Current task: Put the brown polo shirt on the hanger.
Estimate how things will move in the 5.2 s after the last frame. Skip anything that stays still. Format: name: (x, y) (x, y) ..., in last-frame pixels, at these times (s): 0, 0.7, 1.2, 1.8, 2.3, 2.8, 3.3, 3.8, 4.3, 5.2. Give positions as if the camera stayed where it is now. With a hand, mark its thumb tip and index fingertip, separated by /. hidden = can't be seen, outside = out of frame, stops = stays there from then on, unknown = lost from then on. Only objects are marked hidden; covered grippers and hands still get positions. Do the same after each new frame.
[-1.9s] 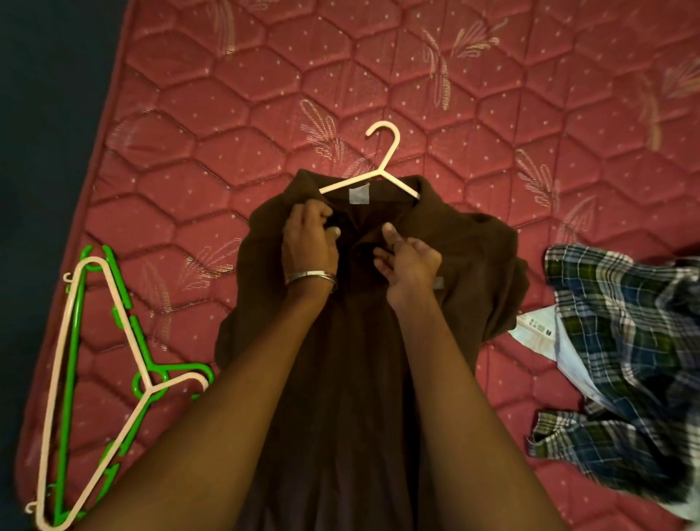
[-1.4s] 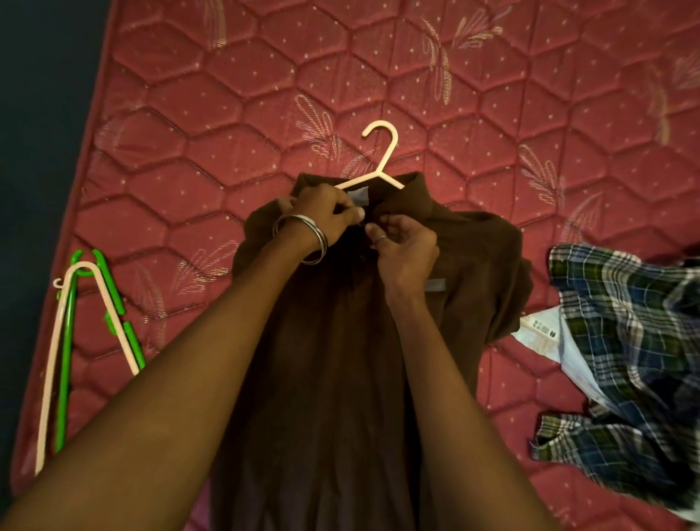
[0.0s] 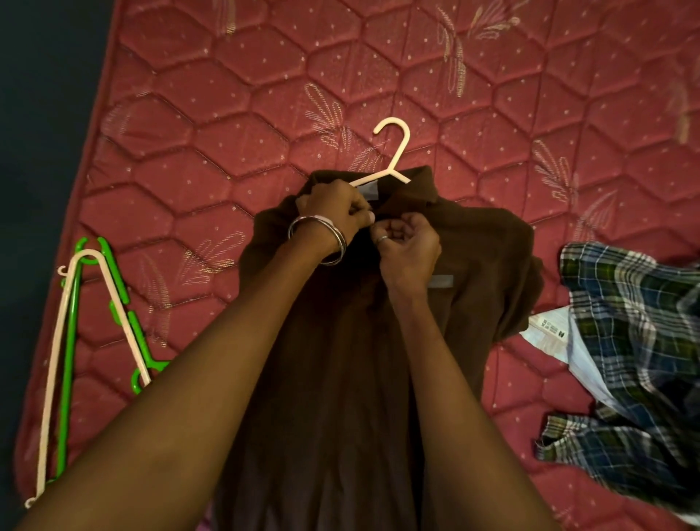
brown polo shirt: (355, 350) (354, 350) (353, 345) (345, 336) (371, 512) hidden hidden hidden hidden hidden
peach plastic hanger: (390, 171) (390, 171) (391, 172) (365, 98) outside hidden hidden hidden hidden hidden
left hand: (374, 214)/(373, 210) (358, 217)/(365, 188) (312, 201)/(301, 180) (304, 145)/(300, 123) (342, 150)/(317, 112) unknown
right hand: (374, 228)/(386, 218) (368, 230)/(378, 220) (395, 148)/(414, 139) (369, 64)/(370, 41) unknown

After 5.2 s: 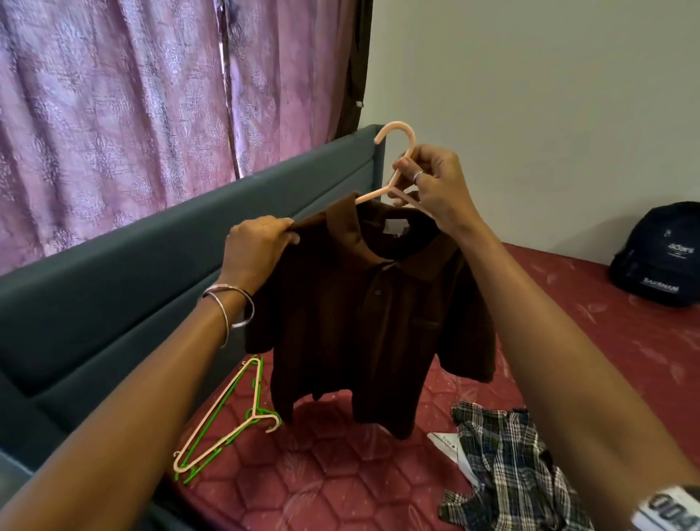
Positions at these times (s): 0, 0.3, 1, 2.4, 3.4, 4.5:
brown polo shirt: (361, 312) (368, 316) (330, 293) hidden hidden hidden
peach plastic hanger: (392, 187) (404, 192) (269, 145) hidden hidden hidden
left hand: (294, 235)/(290, 229) (294, 233)/(297, 228) (258, 184)/(242, 158) unknown
right hand: (401, 162)/(395, 170) (416, 167)/(407, 172) (262, 110)/(264, 123) unknown

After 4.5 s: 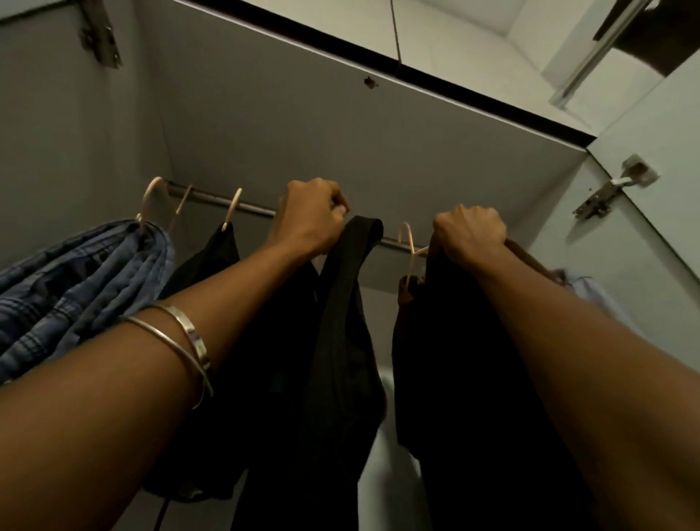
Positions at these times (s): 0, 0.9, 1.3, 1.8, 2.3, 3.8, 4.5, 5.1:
brown polo shirt: (481, 394) (444, 384) (445, 401) (446, 395) (450, 399) outside hidden hidden
black sleeveless top: (334, 378) (345, 397) (346, 424) (366, 412) (374, 413) outside hidden hidden
peach plastic hanger: hidden (318, 245) (323, 248) (330, 250) (341, 255) hidden hidden hidden
left hand: (339, 202)/(343, 207) (298, 216)/(306, 219) (366, 216)/(332, 250) (376, 271)/(363, 245) (376, 265)/(369, 270) outside unknown
right hand: (446, 236)/(451, 233) (398, 232)/(398, 245) (401, 240)/(419, 235) (427, 249)/(430, 255) (437, 253)/(443, 262) unknown

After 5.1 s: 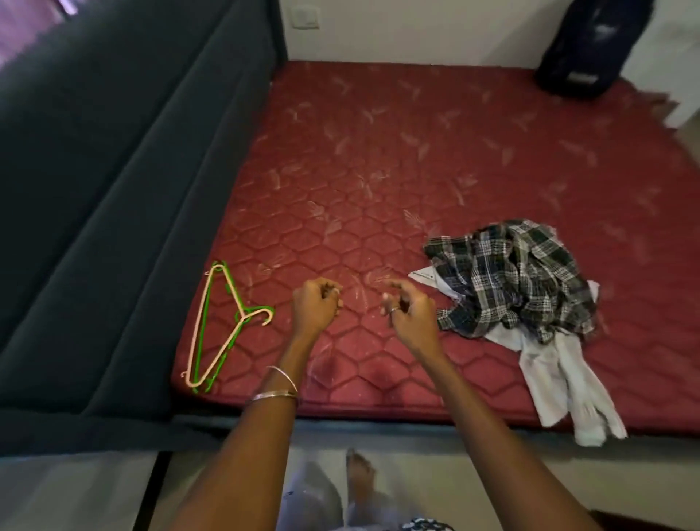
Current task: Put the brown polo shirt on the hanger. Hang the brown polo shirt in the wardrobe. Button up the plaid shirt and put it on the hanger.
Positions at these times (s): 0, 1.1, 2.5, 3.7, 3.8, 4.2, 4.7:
plaid shirt: (514, 279) (515, 242) (403, 203) (396, 153) (395, 148) (380, 168) (379, 156)
left hand: (331, 292)/(341, 292) (409, 269)/(416, 267) (320, 187)/(326, 178) unknown
right hand: (386, 294)/(383, 283) (497, 263)/(499, 267) (493, 191)/(501, 188) unknown

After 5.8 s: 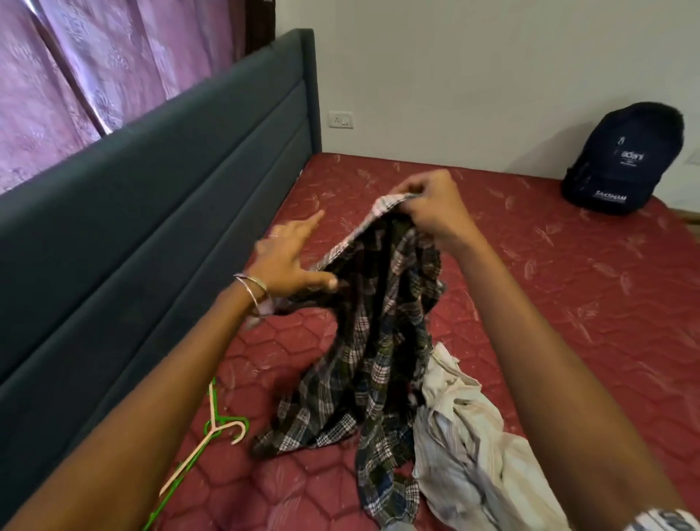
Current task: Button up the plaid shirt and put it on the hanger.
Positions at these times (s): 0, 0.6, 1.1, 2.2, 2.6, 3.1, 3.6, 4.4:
plaid shirt: (372, 334) (291, 282) (363, 300) (302, 235) (330, 224) (351, 380) (350, 368) (346, 323)
white striped shirt: (476, 454) (476, 454) (476, 454) (476, 454) (476, 454) (476, 454) (476, 454) (462, 429)
left hand: (345, 279)/(323, 213) (260, 153)/(269, 145) (281, 225)/(263, 215) (251, 3)/outside (204, 42)/(214, 44) (268, 359)/(269, 348) (287, 331)/(277, 341) (297, 374)/(300, 371)
right hand: (393, 207)/(388, 206) (345, 355)/(350, 324) (425, 175)/(413, 170) (363, 185)/(370, 186) (505, 55)/(499, 20) (451, 371)/(451, 369) (421, 337)/(424, 350) (391, 376)/(408, 374)

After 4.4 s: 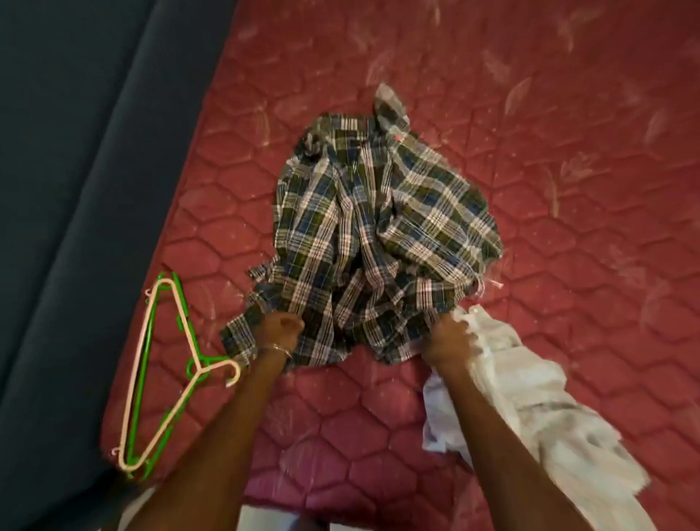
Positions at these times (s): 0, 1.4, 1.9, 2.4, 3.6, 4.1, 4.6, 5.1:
plaid shirt: (366, 241) hidden (351, 301) (350, 313) (359, 364) (351, 340) stops
white striped shirt: (536, 416) (550, 397) stops

